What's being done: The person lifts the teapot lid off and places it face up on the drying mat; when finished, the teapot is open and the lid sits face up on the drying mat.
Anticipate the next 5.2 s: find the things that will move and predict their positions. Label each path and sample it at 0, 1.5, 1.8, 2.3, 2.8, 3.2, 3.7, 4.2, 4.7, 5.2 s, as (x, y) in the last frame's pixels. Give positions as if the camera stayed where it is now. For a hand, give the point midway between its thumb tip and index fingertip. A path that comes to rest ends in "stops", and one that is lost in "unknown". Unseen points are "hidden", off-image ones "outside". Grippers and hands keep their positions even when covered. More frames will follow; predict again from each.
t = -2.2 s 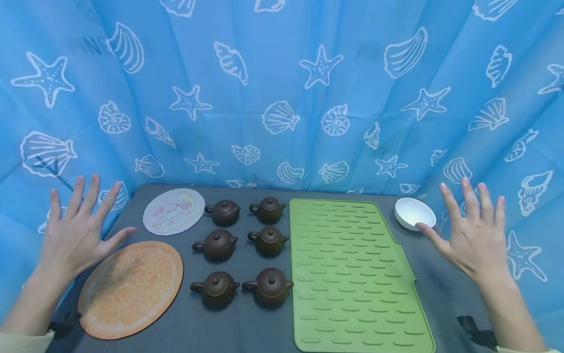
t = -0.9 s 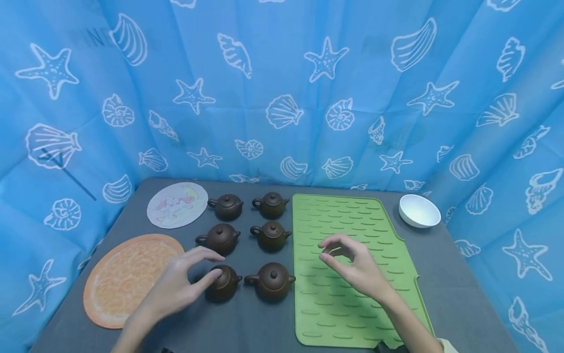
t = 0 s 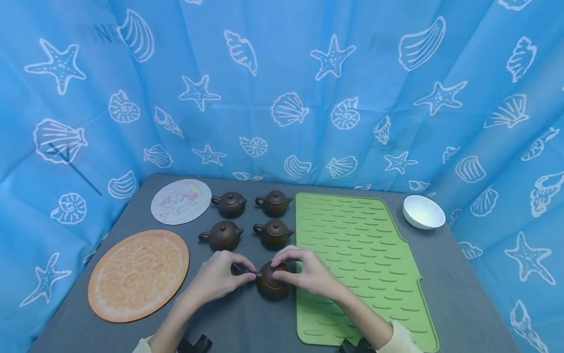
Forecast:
brown clay teapot lid: (274, 274) (302, 250) (312, 245) (315, 248) (316, 244) (311, 247) stops
left hand: (262, 274) (261, 273) (261, 273) (261, 272) (261, 272) (261, 272) (261, 272) (261, 264) (261, 240) (264, 225)
right hand: (276, 271) (309, 244) (318, 236) (320, 241) (318, 244) (316, 245) (316, 245) (315, 244) (316, 235) (297, 225)

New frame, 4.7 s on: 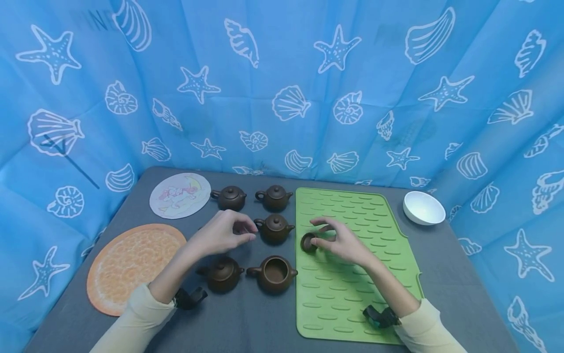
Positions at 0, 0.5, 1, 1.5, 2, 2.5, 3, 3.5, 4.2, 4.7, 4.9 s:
brown clay teapot lid: (276, 223) (276, 223) (275, 223) (275, 222) (275, 223) (276, 221) (306, 215) (324, 219) (339, 236) (336, 244) (336, 244)
left hand: (261, 236) (264, 221) stops
right hand: (316, 231) (298, 221) (280, 219) (280, 221) (280, 220) (284, 218) (312, 210) (328, 213) (344, 235) (340, 244) (337, 244)

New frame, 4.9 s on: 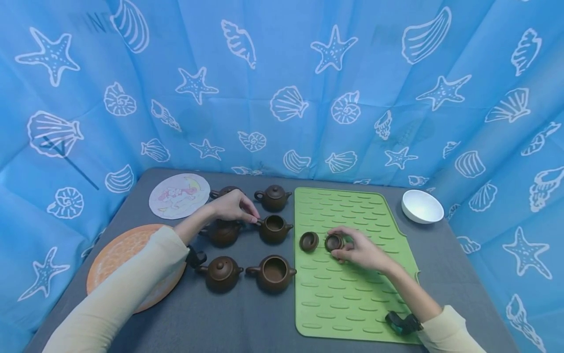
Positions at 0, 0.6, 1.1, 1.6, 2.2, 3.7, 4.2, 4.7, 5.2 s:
brown clay teapot lid: (274, 191) (274, 191) (274, 191) (274, 191) (273, 192) (299, 185) (332, 195) (355, 222) (361, 245)
left hand: (262, 221) (263, 218) (260, 205) (261, 192) stops
right hand: (336, 243) (336, 241) (331, 218) (299, 194) (280, 189) (307, 182) (339, 190) (357, 221) (364, 243)

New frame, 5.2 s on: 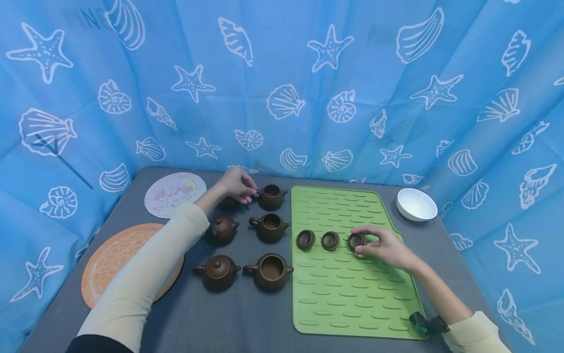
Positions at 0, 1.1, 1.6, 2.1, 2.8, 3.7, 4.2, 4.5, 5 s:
brown clay teapot lid: hidden hidden hidden (225, 191) (225, 191) (223, 192) (224, 191) (226, 186) (243, 177)
left hand: (261, 192) (260, 189) (247, 188) (216, 184) (214, 191) stops
right hand: (360, 241) (359, 230) (359, 220) (336, 205) (265, 187) (231, 188) (229, 187) (230, 182) (250, 174)

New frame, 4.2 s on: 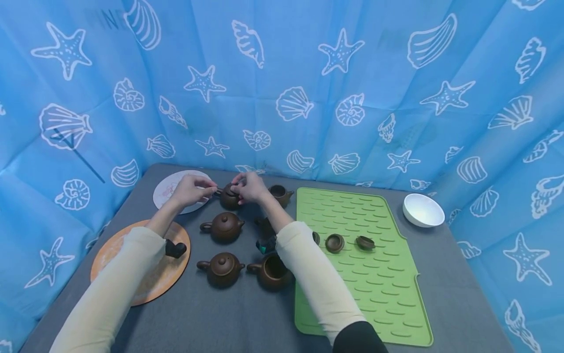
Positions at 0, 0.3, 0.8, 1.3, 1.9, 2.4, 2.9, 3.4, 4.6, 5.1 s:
brown clay teapot lid: (231, 190) (233, 185) (251, 177) (291, 178) (311, 201) (310, 216) stops
left hand: (222, 188) (222, 188) (221, 188) (221, 187) (221, 187) (221, 187) (221, 187) (221, 187) (213, 217) (208, 225)
right hand: (237, 186) (238, 181) (258, 173) (294, 174) (313, 201) (315, 216) (313, 216) (319, 212) (369, 237) (364, 243)

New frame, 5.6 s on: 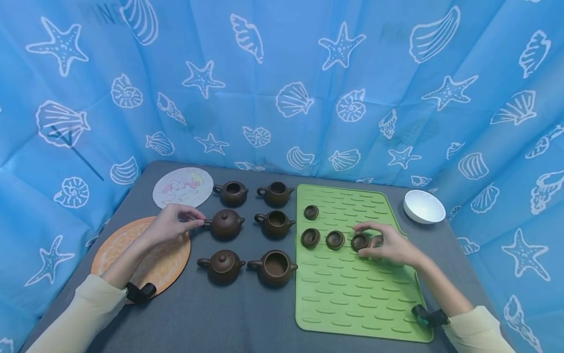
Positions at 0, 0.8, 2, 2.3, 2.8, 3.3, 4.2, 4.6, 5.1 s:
brown clay teapot lid: (226, 219) (226, 219) (224, 219) (225, 219) (228, 209) (254, 204) (327, 200) (334, 206) (334, 213)
right hand: (362, 242) (336, 217) (230, 214) (229, 217) (235, 206) (264, 200) (330, 200) (342, 205) (342, 212)

